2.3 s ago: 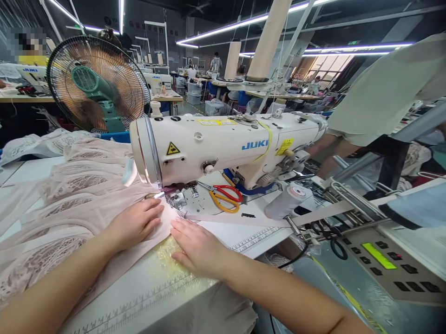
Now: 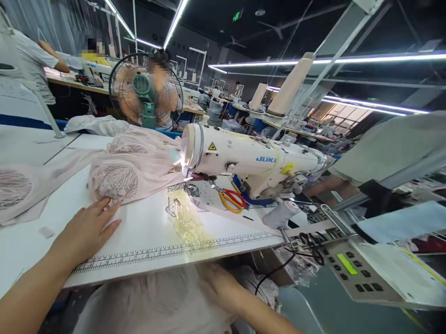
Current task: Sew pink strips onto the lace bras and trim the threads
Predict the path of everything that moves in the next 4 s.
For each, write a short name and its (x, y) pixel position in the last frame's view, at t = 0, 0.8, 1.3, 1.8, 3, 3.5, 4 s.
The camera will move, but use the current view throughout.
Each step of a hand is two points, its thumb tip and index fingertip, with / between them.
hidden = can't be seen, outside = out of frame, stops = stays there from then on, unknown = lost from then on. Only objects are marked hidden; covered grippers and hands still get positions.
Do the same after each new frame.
pink lace bra: hidden (170, 316) (88, 238) (102, 190) (111, 194) (119, 188) (125, 184)
long pink elastic strip: (223, 212) (223, 212) (223, 212) (223, 212) (236, 209) (235, 205) (237, 205)
left hand: (116, 219)/(118, 204) outside/(146, 295) unknown

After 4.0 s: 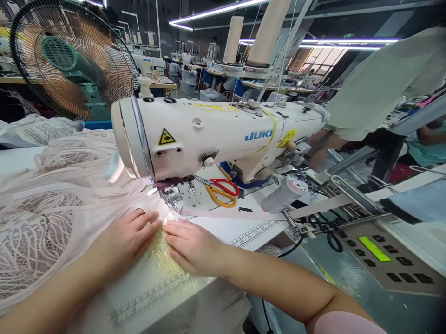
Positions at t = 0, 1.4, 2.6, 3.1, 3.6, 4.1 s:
pink lace bra: (35, 241) (30, 245) hidden (35, 207) stops
pink lace bra: hidden hidden outside hidden outside (82, 309)
long pink elastic strip: (226, 213) (223, 214) (235, 217) stops
left hand: (153, 233)/(163, 226) (142, 219)/(158, 212) unknown
right hand: (170, 252)/(165, 243) (171, 252)/(165, 245) outside (183, 258)/(181, 262) (137, 316)/(133, 284) (133, 283)/(134, 261)

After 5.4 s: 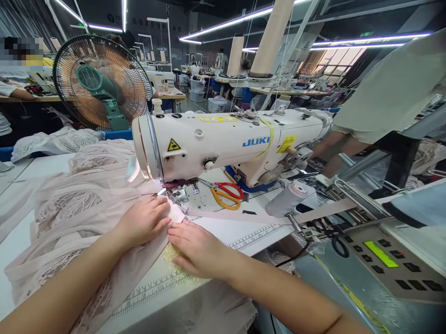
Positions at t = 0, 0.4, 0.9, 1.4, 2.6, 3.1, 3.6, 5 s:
pink lace bra: (94, 292) (94, 284) (91, 280) (72, 246) (75, 237) (76, 234) (77, 231) (67, 188)
left hand: (169, 217)/(170, 209) (168, 219)/(171, 207) (167, 217)/(169, 204) (167, 215)/(167, 203) (151, 217)/(164, 209) unknown
right hand: (172, 260)/(167, 242) (173, 262)/(167, 243) (173, 262)/(166, 241) (171, 261)/(167, 235) (176, 249)/(172, 238) (178, 246)/(173, 238) (176, 307)/(163, 288) outside

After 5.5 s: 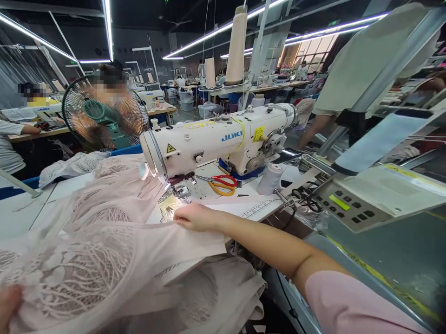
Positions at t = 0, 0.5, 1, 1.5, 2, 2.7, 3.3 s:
pink lace bra: (78, 269) (82, 245) (85, 242) (90, 235) (90, 233) (101, 223) (102, 220)
right hand: (178, 222)/(178, 224) (174, 213)/(173, 215) (197, 239)/(190, 232) (196, 239)/(188, 231) (192, 238)/(186, 230) (188, 232)/(182, 225) (189, 230)/(184, 226)

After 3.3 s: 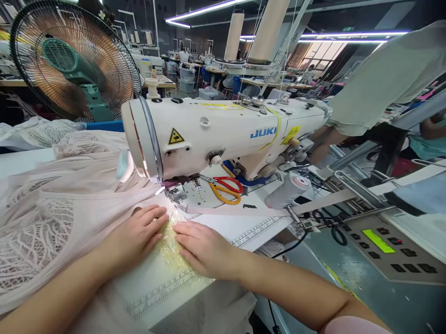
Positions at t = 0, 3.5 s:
pink lace bra: (35, 243) (24, 190)
left hand: (161, 231)/(170, 220) (76, 203)/(75, 199)
right hand: (181, 251)/(174, 242) (166, 221)/(163, 220)

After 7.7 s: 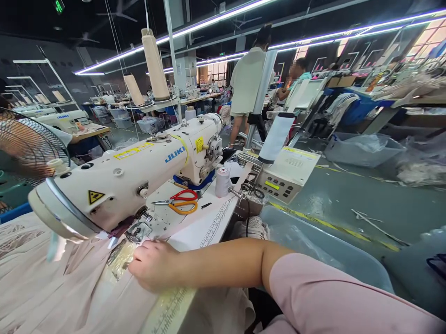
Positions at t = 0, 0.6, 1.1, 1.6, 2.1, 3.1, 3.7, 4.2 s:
pink lace bra: (63, 306) (64, 280) (58, 290) outside outside outside outside outside
right hand: (138, 273)/(140, 271) (140, 276)/(139, 273) (136, 277)/(136, 273) (140, 291)/(138, 280) (137, 294)/(132, 288) (166, 293)/(161, 292) (164, 288)/(155, 286) (164, 290)/(155, 284)

